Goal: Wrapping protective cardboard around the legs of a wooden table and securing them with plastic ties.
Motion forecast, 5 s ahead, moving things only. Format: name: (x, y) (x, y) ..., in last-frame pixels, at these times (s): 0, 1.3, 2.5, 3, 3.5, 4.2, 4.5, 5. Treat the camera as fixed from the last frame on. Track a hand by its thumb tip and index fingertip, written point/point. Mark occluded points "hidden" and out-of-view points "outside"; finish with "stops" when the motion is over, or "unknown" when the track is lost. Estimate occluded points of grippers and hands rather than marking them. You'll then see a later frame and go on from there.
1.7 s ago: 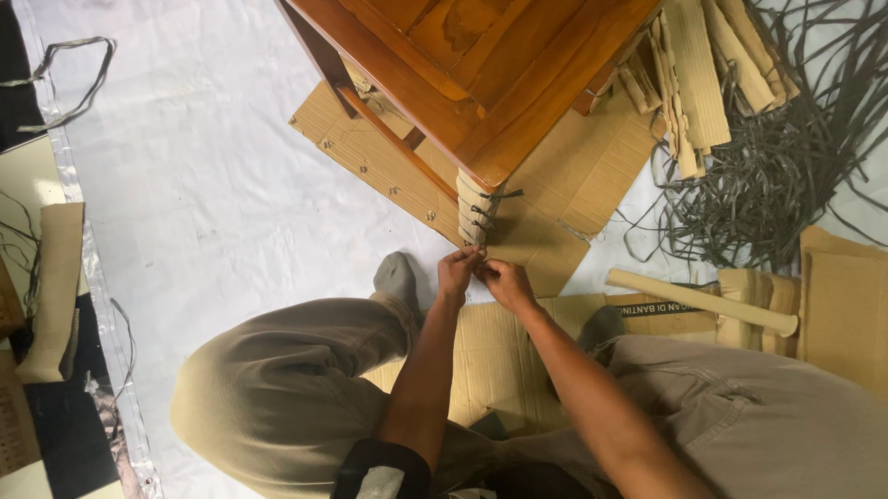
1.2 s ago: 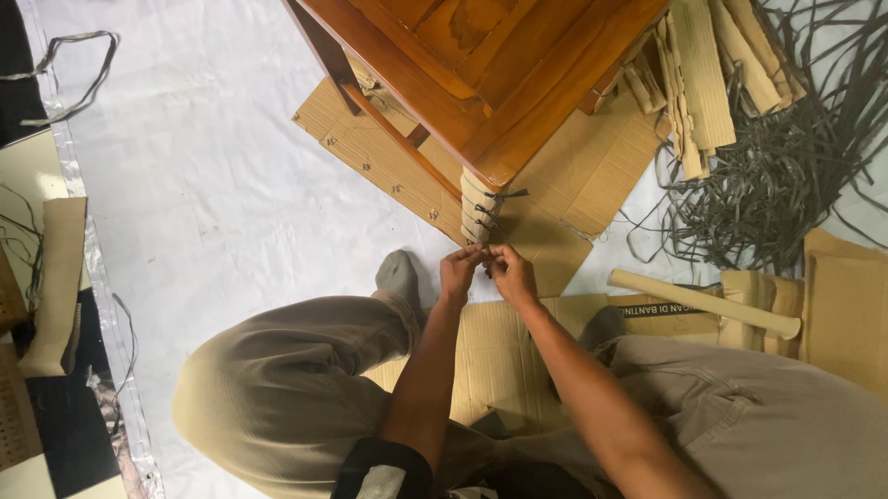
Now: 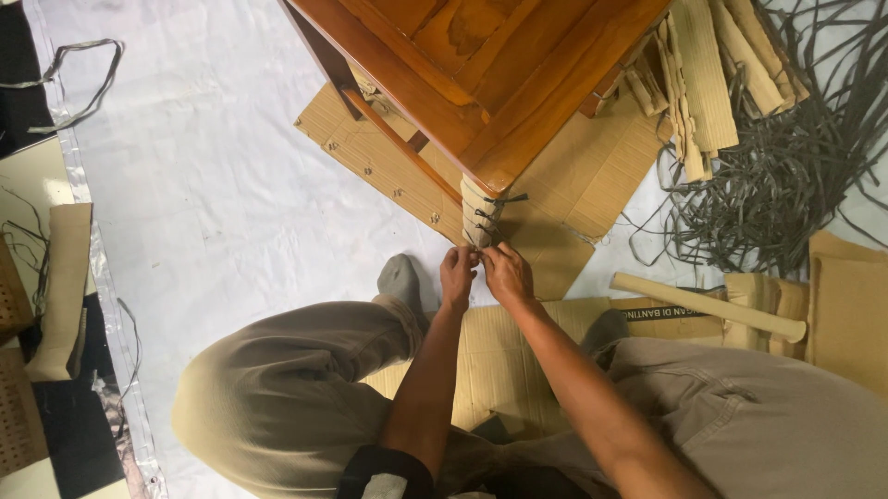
left hand: (470, 246)/(474, 250) (473, 255)/(472, 252) (478, 255)/(476, 252) (487, 256)/(484, 255) (488, 256)/(483, 254) (490, 261)/(487, 259) (486, 270)/(485, 263) (476, 260)/(476, 261)
right hand: (484, 257)/(481, 254) (490, 256)/(490, 251) (500, 260)/(503, 257) (491, 269)/(492, 269) (501, 268)/(496, 270) (481, 255)/(486, 252) (481, 254)/(486, 253) (487, 256)/(477, 249)

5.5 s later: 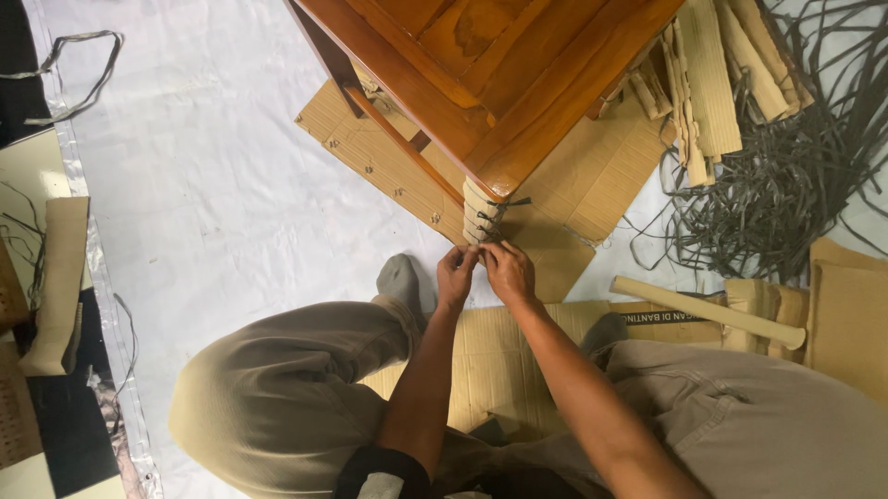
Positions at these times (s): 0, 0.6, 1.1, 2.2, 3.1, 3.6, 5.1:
polished wooden chair: (475, 67) (475, 67) (475, 67) (475, 67) (475, 67) (475, 67) (473, 14)
black plastic tie: (479, 247) (483, 245) (484, 242) (479, 243) (482, 240) (483, 243) (497, 221)
left hand: (476, 246)/(478, 252) (480, 243)/(480, 246) (478, 246)/(479, 247) (480, 256)/(478, 243) (473, 240)/(471, 241) (477, 243)/(477, 247) (370, 14)/(357, 36)
right hand: (487, 252)/(480, 247) (486, 251)/(485, 246) (487, 249)/(487, 245) (488, 253)/(480, 248) (490, 242)/(492, 242) (484, 247)/(489, 247) (515, 117)/(573, 85)

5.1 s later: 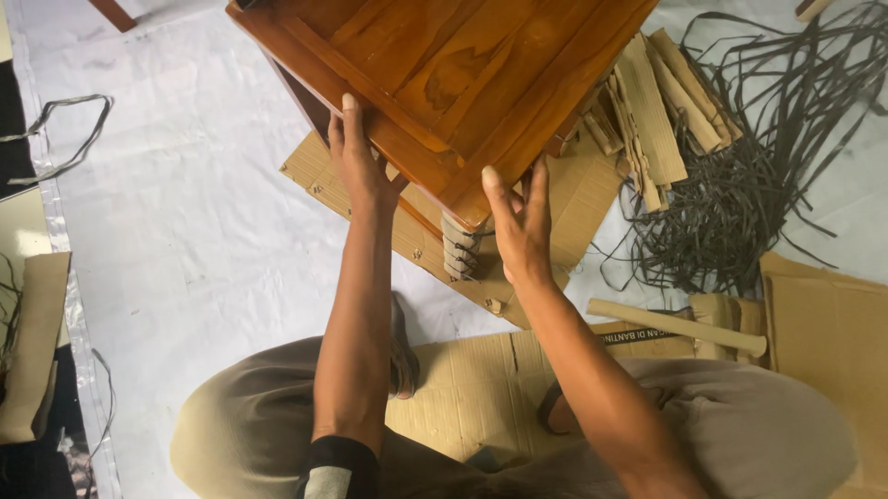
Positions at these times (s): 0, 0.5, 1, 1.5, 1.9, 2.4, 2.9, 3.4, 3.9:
polished wooden chair: (441, 80) (441, 75) (441, 71) (436, 71) (417, 76) (391, 75) (407, 66) (409, 68) (430, 75)
flat cardboard sheet with staple holes: (486, 243) (486, 243) (486, 243) (468, 225) (453, 228) (455, 205) (486, 195) (484, 193) (508, 196)
left hand: (348, 91)/(338, 105) (345, 80)/(340, 86) (351, 89)/(349, 94) (361, 99)/(357, 100) (357, 126)/(353, 133) (375, 141)/(349, 151) (422, 131)/(386, 139) (352, 123)/(349, 124) (401, 137)/(393, 146)
right hand: (481, 173)/(531, 142) (482, 169)/(551, 134) (488, 177)/(551, 143) (508, 169)/(557, 130) (515, 179)/(559, 134) (546, 154)/(562, 104) (594, 112)/(579, 66) (599, 119)/(601, 105) (634, 101)/(630, 91)

